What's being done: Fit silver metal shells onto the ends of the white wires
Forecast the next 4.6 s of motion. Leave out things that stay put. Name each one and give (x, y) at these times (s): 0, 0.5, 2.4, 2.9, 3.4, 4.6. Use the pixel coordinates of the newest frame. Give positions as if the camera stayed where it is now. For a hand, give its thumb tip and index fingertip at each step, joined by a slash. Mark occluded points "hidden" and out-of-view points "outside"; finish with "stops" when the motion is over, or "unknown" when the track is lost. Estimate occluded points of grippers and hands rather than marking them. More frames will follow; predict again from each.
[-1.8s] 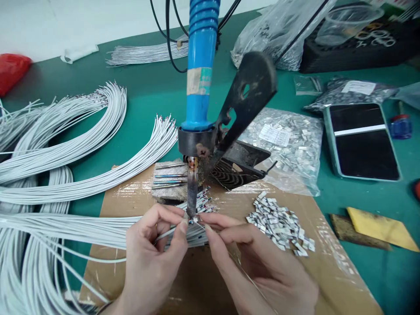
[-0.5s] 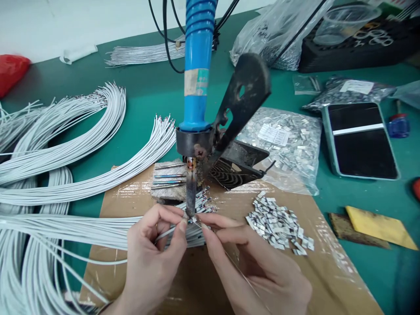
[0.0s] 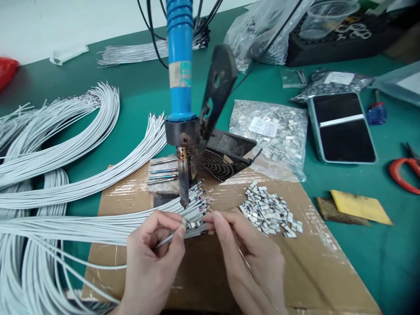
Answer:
white wire: (105, 267) (101, 276) hidden (104, 300) stops
white wire: hidden hidden hidden (121, 272) (115, 276) (111, 275)
silver metal connector shell: (194, 225) (195, 253) hidden outside outside hidden
silver metal connector shell: hidden hidden (246, 225) (241, 242) (220, 260) (199, 272)
thin solder wire: (241, 254) (246, 280) (299, 281) (307, 292) (273, 275) (242, 281)
left hand: (187, 226)/(183, 235) (198, 264)/(188, 269) unknown
right hand: (212, 216)/(205, 224) (198, 234)/(201, 256) (250, 228)/(249, 225) (243, 239)/(244, 246) (213, 258)/(224, 259) (196, 266)/(192, 273)

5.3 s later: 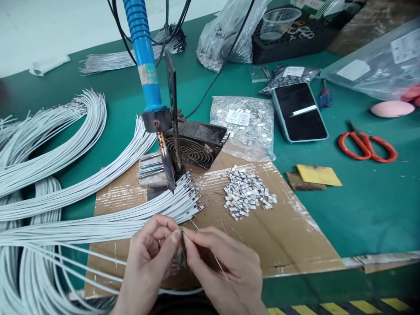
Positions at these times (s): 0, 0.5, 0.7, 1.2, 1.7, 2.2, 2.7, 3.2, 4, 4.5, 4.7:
white wire: (108, 258) (109, 255) (109, 254) (107, 255) (108, 253) (110, 253) (112, 252) (115, 247) (118, 243) (110, 240) (105, 239)
silver metal connector shell: (182, 234) (189, 241) (191, 240) (202, 231) (192, 238) (190, 241) (205, 232) (194, 234) (198, 225) (183, 207) (180, 201)
thin solder wire: (219, 264) (232, 247) (235, 253) (244, 239) (235, 247) (231, 256) (250, 244) (239, 241) (241, 241) (222, 225) (219, 229)
left hand: (184, 226)/(178, 235) (188, 232)/(182, 240) (185, 234)/(183, 244) (189, 234)/(180, 240) (188, 231)/(178, 240) (192, 232)/(180, 242) (192, 235)/(182, 242) (195, 238)/(187, 241) (193, 229)/(186, 234) (179, 209)/(176, 216) (172, 204)/(170, 212)
right hand: (187, 238)/(178, 242) (187, 236)/(178, 238) (190, 237)/(180, 244) (200, 225)/(195, 225) (190, 236)/(185, 237) (192, 239)/(181, 239) (205, 225)/(204, 231) (195, 228)/(188, 227) (209, 217)/(192, 213) (211, 207)/(212, 226) (200, 208)/(202, 222)

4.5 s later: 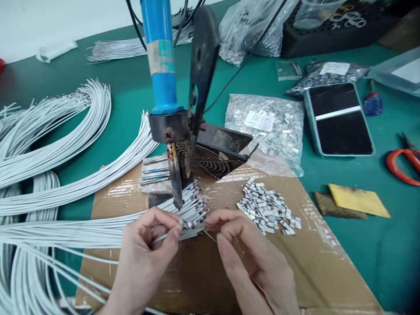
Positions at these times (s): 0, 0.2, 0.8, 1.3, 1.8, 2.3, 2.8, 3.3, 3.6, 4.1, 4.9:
white wire: (102, 260) (96, 258) (94, 254) (94, 252) (93, 251) (91, 252) stops
silver metal connector shell: (188, 225) (185, 216) (179, 210) stops
thin solder wire: (236, 258) (233, 263) (222, 253) (226, 250) (227, 251) stops
left hand: (183, 226)/(179, 235) (176, 218)/(172, 228) (172, 212)/(169, 221) (176, 210)/(171, 218) (174, 209)/(171, 219) (173, 208)/(170, 218) (171, 209)/(168, 219) (172, 209)/(170, 220) (171, 208)/(169, 220) (171, 208)/(170, 220) (175, 211)/(170, 219)
right hand: (223, 231)/(223, 256) (208, 230)/(210, 249) (201, 224)/(205, 244) (203, 221)/(206, 239) (205, 224)/(210, 245) (203, 220)/(208, 243) (203, 221)/(206, 243) (204, 218)/(207, 242) (203, 219)/(206, 242) (203, 219)/(206, 241) (201, 223)/(205, 243)

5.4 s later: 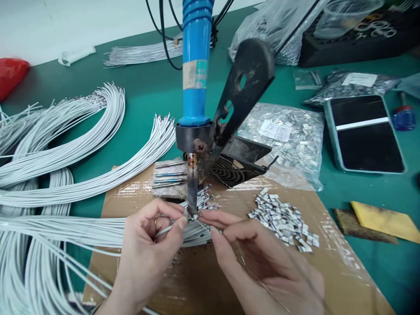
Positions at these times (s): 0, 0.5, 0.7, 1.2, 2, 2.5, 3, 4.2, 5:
white wire: (105, 253) (104, 253) (104, 253) (103, 254) (102, 255) (103, 256) (104, 256) (113, 292) (109, 308)
silver metal connector shell: (195, 216) (195, 215) (195, 215) (194, 216) (195, 217) (195, 217) (195, 217) (200, 252) (202, 264)
thin solder wire: (244, 266) (244, 266) (244, 266) (243, 265) (243, 267) (243, 269) (243, 267) (247, 280) (252, 293)
left hand: (190, 219)/(184, 227) (185, 215)/(183, 226) (184, 216)/(182, 226) (185, 216)/(182, 226) (186, 216)/(184, 225) (186, 217)/(184, 226) (184, 217)/(184, 225) (199, 258)/(187, 264) (201, 272)/(190, 277)
right hand: (213, 230)/(219, 251) (211, 229)/(217, 250) (211, 229)/(217, 250) (210, 230)/(216, 248) (209, 228)/(213, 243) (208, 231)/(209, 243) (209, 226)/(209, 238) (204, 237)/(205, 258) (206, 248)/(207, 270)

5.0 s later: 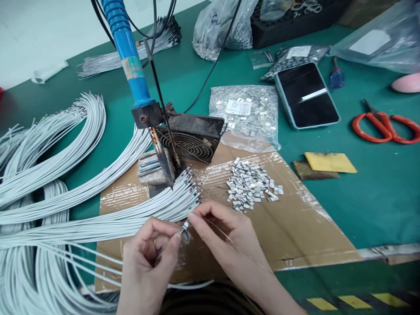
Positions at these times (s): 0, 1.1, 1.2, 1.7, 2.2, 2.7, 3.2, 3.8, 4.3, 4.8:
white wire: (106, 258) (108, 258) (108, 257) (106, 250) (109, 249) (114, 271) stops
white wire: hidden hidden hidden hidden (141, 248) (128, 251) (119, 252) stops
silver metal connector shell: (186, 225) (192, 231) (192, 231) (209, 228) (206, 235) (211, 282) (211, 282) hidden hidden hidden
silver metal connector shell: hidden hidden hidden hidden (240, 208) (238, 211) (194, 227) (191, 230) (196, 241) (195, 238)
thin solder wire: (227, 236) (227, 238) (227, 238) (313, 210) (308, 249) (290, 247) (238, 239) (239, 250) (234, 243) (238, 247)
left hand: (187, 232)/(180, 239) (180, 242)/(186, 251) (180, 242)/(187, 252) (148, 242)/(158, 230) (155, 255)/(159, 248) (197, 232)/(198, 243) (191, 226)/(189, 239) (194, 226)/(185, 242) (193, 231)/(183, 249) (197, 226)/(185, 246)
right hand: (189, 213)/(193, 231) (193, 219)/(197, 234) (194, 219)/(197, 232) (308, 179)/(265, 191) (247, 206)/(245, 207) (244, 210)/(240, 211) (196, 227)/(190, 231) (194, 230)/(183, 229) (186, 239)/(190, 243) (191, 232)/(187, 244)

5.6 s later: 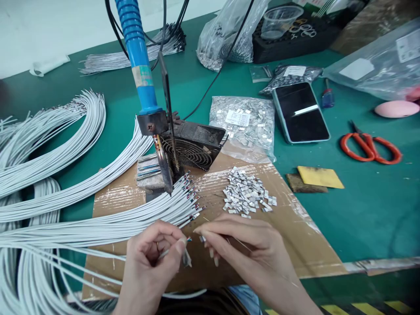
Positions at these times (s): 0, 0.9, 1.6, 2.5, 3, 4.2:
white wire: (110, 256) (110, 254) (111, 252) (112, 250) (112, 250) (115, 247)
silver metal connector shell: (202, 238) (188, 243) (195, 239) (193, 241) (193, 239) (194, 234)
thin solder wire: (244, 246) (228, 268) (241, 251) (233, 246) (222, 246) (232, 240)
right hand: (201, 232)/(190, 238) (193, 244)/(184, 242) (197, 231)/(194, 237) (196, 237)/(188, 237) (207, 243)/(192, 235) (200, 228)/(189, 226)

